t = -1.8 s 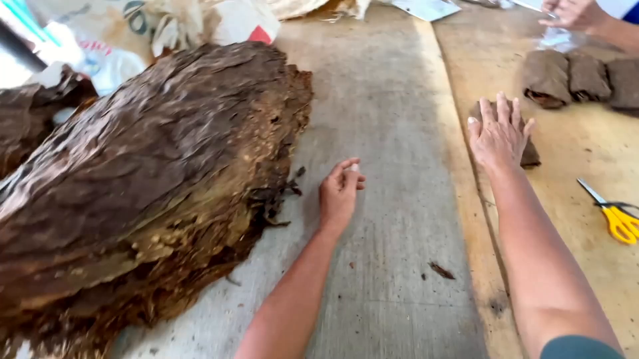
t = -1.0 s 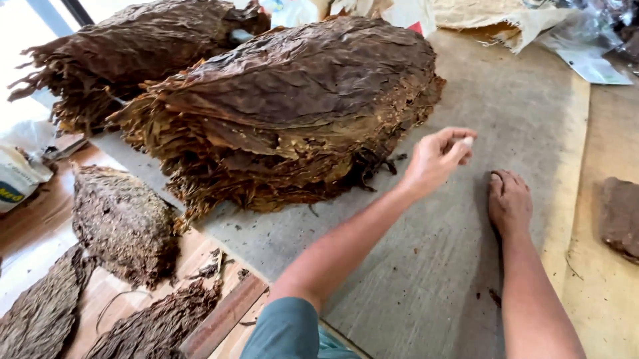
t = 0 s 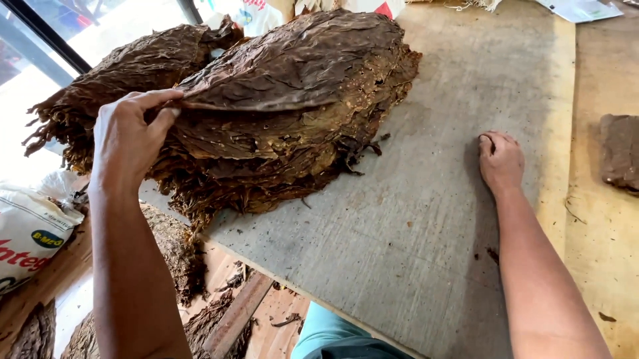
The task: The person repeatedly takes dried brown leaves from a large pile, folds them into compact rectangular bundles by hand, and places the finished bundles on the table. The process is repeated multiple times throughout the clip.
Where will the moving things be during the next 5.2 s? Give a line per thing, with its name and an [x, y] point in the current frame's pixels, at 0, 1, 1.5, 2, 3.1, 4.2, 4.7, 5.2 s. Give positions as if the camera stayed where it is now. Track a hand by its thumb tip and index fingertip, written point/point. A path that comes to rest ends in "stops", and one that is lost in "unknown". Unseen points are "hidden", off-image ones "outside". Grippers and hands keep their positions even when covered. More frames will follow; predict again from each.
dried brown tobacco leaf: [290, 68] [412, 102] [473, 118] [487, 239] [475, 233] [420, 197] [418, 194] [426, 199]
right hand: [485, 138]/[481, 137] [500, 108]/[534, 86] outside outside [503, 217]/[510, 204] [445, 181]/[450, 157] [430, 191]/[440, 168] [451, 171]/[457, 149]

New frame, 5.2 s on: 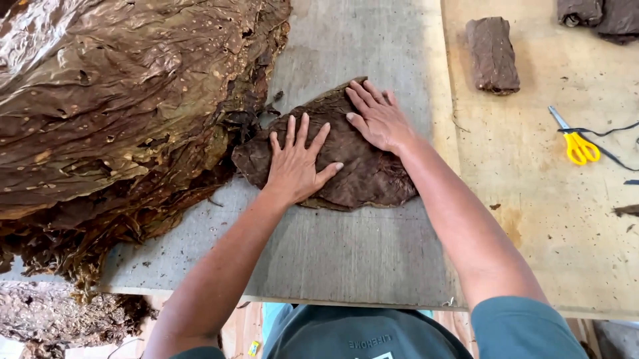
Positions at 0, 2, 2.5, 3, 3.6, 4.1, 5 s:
dried brown tobacco leaf: [334, 150] outside [382, 116] [378, 114] [373, 114] [375, 116] [417, 34]
right hand: [348, 116]/[347, 91] outside [418, 179]/[408, 162] [378, 120]/[382, 95] [383, 99]/[393, 77] [385, 99]/[395, 81] [451, 17]/[451, 5]

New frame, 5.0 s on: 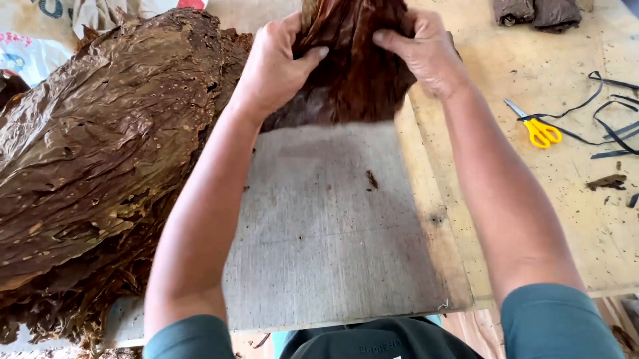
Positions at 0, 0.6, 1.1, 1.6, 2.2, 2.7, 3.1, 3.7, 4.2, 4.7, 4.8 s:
dried brown tobacco leaf: [347, 65] [344, 171] [339, 144] [349, 107] [337, 177] [339, 178] [343, 190] [337, 193] [334, 192] [333, 187] [330, 186]
left hand: [326, 55]/[326, 36] [318, 197]/[339, 194] [322, 169]/[324, 175] [343, 142]/[330, 144] [319, 146]/[315, 142] [320, 153]/[315, 140] [309, 171]/[303, 177] [316, 174]/[324, 174] [313, 158]/[321, 155] [320, 222]/[318, 200] [337, 241]/[343, 208]
right hand: [374, 45]/[373, 36] [372, 192]/[356, 188] [359, 158]/[366, 168] [358, 116]/[366, 127] [339, 140]/[356, 140] [346, 154]/[350, 148] [357, 157]/[352, 153] [356, 183]/[334, 182] [363, 189]/[336, 180] [348, 194]/[332, 175] [350, 193]/[333, 174]

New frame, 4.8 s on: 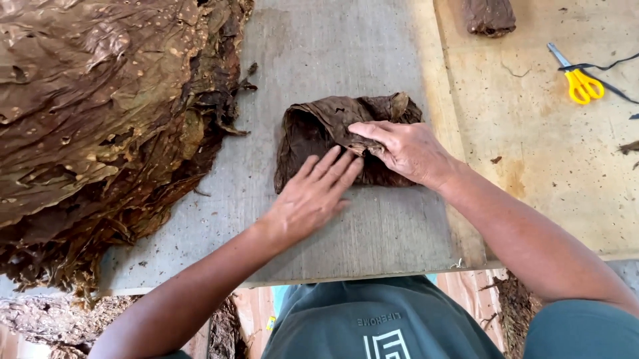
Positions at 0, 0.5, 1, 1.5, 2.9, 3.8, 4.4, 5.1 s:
dried brown tobacco leaf: [344, 140] [347, 145] [348, 144] [358, 142] [359, 147] [355, 141] [363, 142] [367, 137]
left hand: [349, 201]/[359, 165] [358, 213]/[362, 175] [358, 193]/[354, 177] [355, 130]/[344, 94] [362, 133]/[349, 84] [324, 139]/[328, 113] [305, 154]/[348, 140] [331, 184]/[351, 165]
right hand: [366, 149]/[348, 125] [356, 154]/[334, 138] [356, 169]/[341, 141] [342, 191]/[344, 132] [369, 141]/[374, 102] [375, 136]/[357, 98] [370, 170]/[359, 135] [425, 177]/[387, 168]

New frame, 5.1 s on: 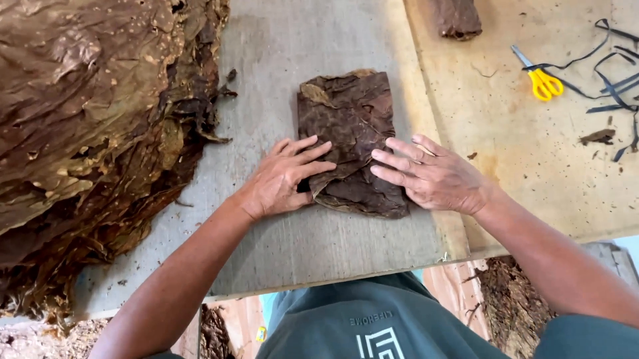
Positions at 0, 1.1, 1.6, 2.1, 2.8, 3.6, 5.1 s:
dried brown tobacco leaf: [349, 143] [346, 119] [345, 120] [346, 118] [347, 136] [349, 133] [360, 98]
left hand: [317, 190]/[335, 170] [330, 152]/[337, 138] [370, 188]/[357, 139] [378, 184]/[369, 137] [359, 178]/[351, 145] [383, 172]/[349, 112] [273, 27]/[283, 7]
right hand: [407, 179]/[371, 171] [376, 138]/[381, 119] [375, 110]/[379, 97] [352, 92]/[352, 78] [365, 152]/[345, 139] [355, 183]/[343, 148] [384, 110]/[373, 98]

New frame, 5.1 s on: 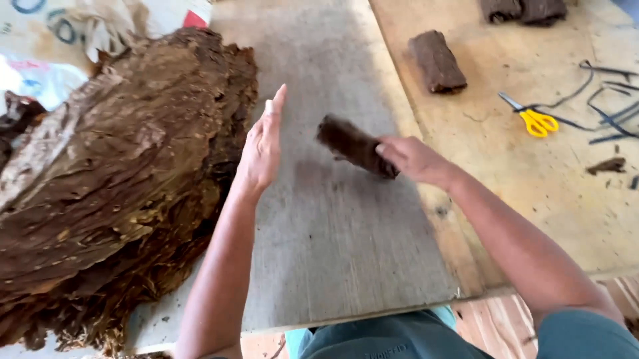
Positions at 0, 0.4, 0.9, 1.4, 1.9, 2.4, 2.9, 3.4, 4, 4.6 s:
dried brown tobacco leaf: [357, 147] [328, 86] [309, 69] [310, 84] [301, 83] [331, 101] [329, 116] [346, 120] stops
left hand: [275, 105]/[286, 90] [325, 76]/[320, 69] [322, 62]/[313, 54] [318, 74]/[319, 48] [293, 57]/[302, 47] [309, 91]/[293, 84] [325, 110]/[302, 93] [350, 96]/[334, 84] [349, 104]/[329, 89] [348, 107]/[329, 91]
right hand: [377, 154]/[369, 146] [356, 76]/[346, 81] [318, 77]/[332, 51] [308, 82]/[300, 67] [323, 84]/[351, 53] [352, 93]/[353, 87] [341, 114]/[340, 97] [340, 130]/[343, 108] [366, 96]/[366, 79] [358, 109]/[366, 111]

